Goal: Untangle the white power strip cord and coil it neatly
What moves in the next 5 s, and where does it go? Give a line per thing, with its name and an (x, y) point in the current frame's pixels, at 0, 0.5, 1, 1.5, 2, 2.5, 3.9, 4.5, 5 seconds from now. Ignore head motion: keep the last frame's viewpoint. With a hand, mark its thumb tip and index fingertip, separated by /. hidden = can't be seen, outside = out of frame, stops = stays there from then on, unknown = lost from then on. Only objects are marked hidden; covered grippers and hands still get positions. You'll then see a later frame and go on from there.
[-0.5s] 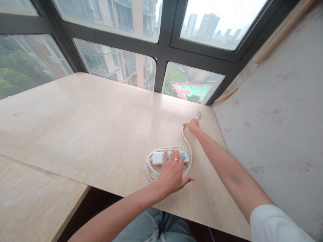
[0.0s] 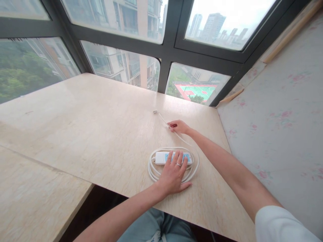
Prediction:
white power strip with cord: (173, 159) (173, 159) (172, 158) (172, 158) (171, 156) (171, 153) (170, 148) stops
left hand: (193, 185)/(188, 158) (190, 177)/(189, 161) (158, 142)/(161, 140) (152, 139)/(147, 138) (142, 147)/(137, 150) (139, 156)/(139, 155) (157, 170)/(164, 163) (167, 173)/(167, 164) (167, 172)/(167, 163)
right hand: (172, 131)/(167, 125) (158, 139)/(154, 134) (176, 177)/(171, 147) (173, 171)/(172, 150) (171, 164)/(173, 150) (172, 161)/(174, 150) (164, 154)/(166, 142) (175, 158)/(172, 145) (174, 156)/(175, 149)

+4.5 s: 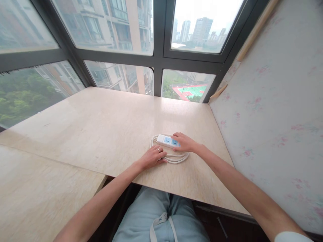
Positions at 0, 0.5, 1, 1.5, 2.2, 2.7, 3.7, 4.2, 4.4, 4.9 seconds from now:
white power strip with cord: (170, 141) (170, 142) (169, 142) (171, 144) (172, 144) (172, 143) (172, 142) (172, 143) (173, 140) (176, 136)
right hand: (173, 150)/(170, 139) (173, 148)/(173, 142) (171, 148)/(173, 141) (184, 145)/(180, 141) (187, 143)/(184, 141) (189, 144)/(184, 145) (183, 150)/(182, 143) (182, 151)/(181, 143) (183, 146)/(182, 137) (188, 139)/(187, 131)

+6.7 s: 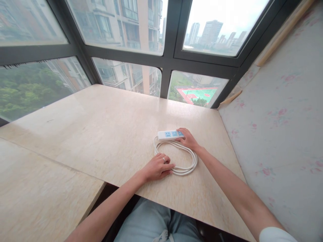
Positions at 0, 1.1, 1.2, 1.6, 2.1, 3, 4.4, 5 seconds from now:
white power strip with cord: (172, 135) (173, 137) (174, 137) (178, 140) (180, 141) (184, 143) (219, 146) (227, 134)
left hand: (172, 172)/(175, 167) (173, 173)/(173, 168) (173, 174)/(173, 168) (175, 176)/(174, 163) (171, 168)/(171, 162) (173, 175)/(175, 162) (194, 149)/(196, 134) (203, 130)/(206, 122)
right hand: (177, 138)/(175, 131) (181, 153)/(180, 135) (180, 152)/(180, 135) (183, 150)/(183, 139) (183, 149)/(187, 141) (179, 147)/(183, 137) (213, 148)/(218, 143) (221, 134)/(221, 131)

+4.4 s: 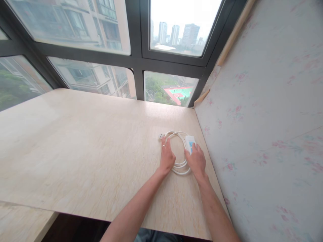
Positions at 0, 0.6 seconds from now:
white power strip with cord: (192, 147) (200, 133)
left hand: (169, 153)/(169, 136) (179, 131)/(181, 122)
right hand: (187, 149)/(192, 143) (195, 134)/(195, 131)

